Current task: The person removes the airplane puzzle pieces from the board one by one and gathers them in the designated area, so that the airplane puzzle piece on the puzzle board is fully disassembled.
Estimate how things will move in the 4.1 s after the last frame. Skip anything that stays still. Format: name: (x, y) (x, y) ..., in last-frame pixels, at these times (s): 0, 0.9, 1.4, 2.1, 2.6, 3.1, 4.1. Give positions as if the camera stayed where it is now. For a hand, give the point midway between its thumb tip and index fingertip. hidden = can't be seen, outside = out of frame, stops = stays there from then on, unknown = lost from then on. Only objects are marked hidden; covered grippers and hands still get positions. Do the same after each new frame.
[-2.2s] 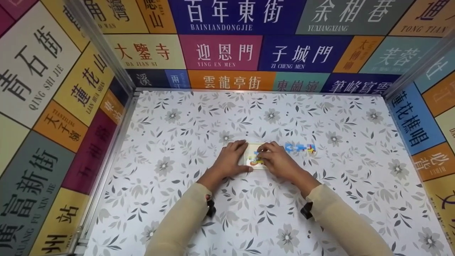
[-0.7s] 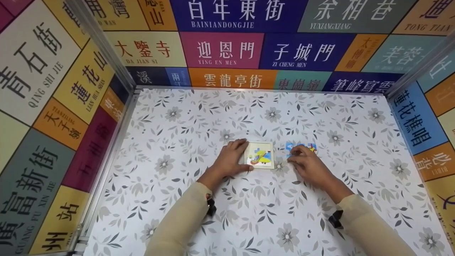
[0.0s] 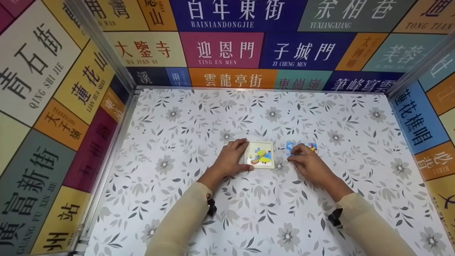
right hand: (294, 157) (294, 157) (294, 157) (294, 158) (294, 157) (290, 155) (264, 153)

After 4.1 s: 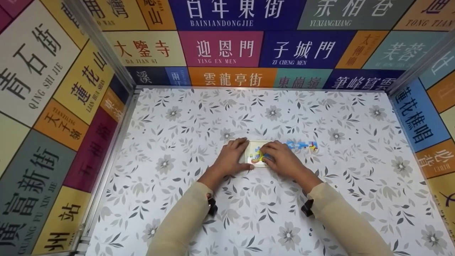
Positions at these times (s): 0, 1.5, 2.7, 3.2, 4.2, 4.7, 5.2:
yellow airplane wing puzzle piece: (259, 154) (260, 152) (259, 152) (265, 154) (293, 154) (302, 157) (301, 155)
right hand: (265, 152) (261, 150) (261, 150) (268, 150) (295, 150) (305, 154) (306, 157)

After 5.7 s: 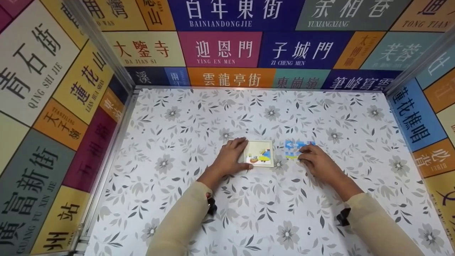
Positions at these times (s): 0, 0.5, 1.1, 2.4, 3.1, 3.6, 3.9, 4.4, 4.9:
right hand: (304, 156) (304, 157) (304, 157) (274, 153) (267, 152) stops

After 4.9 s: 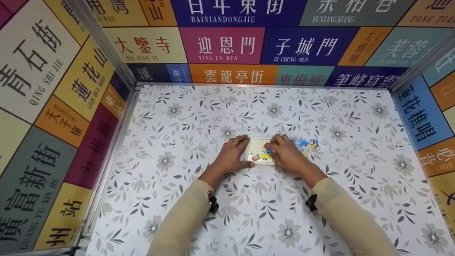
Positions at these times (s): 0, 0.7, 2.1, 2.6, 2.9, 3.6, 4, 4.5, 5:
blue airplane tail puzzle piece: (269, 151) (273, 151) (314, 155) stops
right hand: (271, 147) (275, 146) (318, 152) (320, 155) (320, 155) (300, 150) (279, 150) (261, 149) (256, 150)

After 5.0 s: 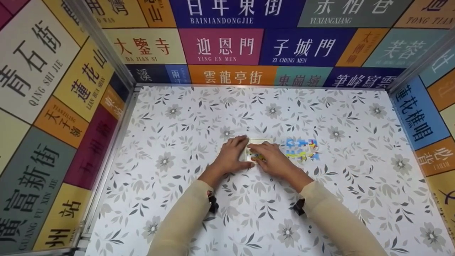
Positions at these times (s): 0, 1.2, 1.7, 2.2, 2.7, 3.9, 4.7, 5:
white and orange corner puzzle piece: (253, 159) (253, 158) (253, 158) (256, 156) (269, 159) (290, 166) stops
right hand: (255, 150) (253, 152) (252, 153) (256, 151) (268, 154) (296, 167) stops

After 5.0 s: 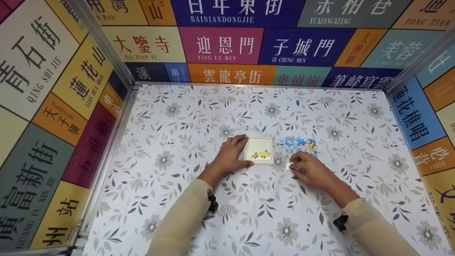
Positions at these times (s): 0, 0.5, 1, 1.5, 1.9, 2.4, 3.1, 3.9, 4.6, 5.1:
right hand: (295, 166) (295, 166) (294, 166) (281, 157) (266, 152) (259, 153) (259, 155) stops

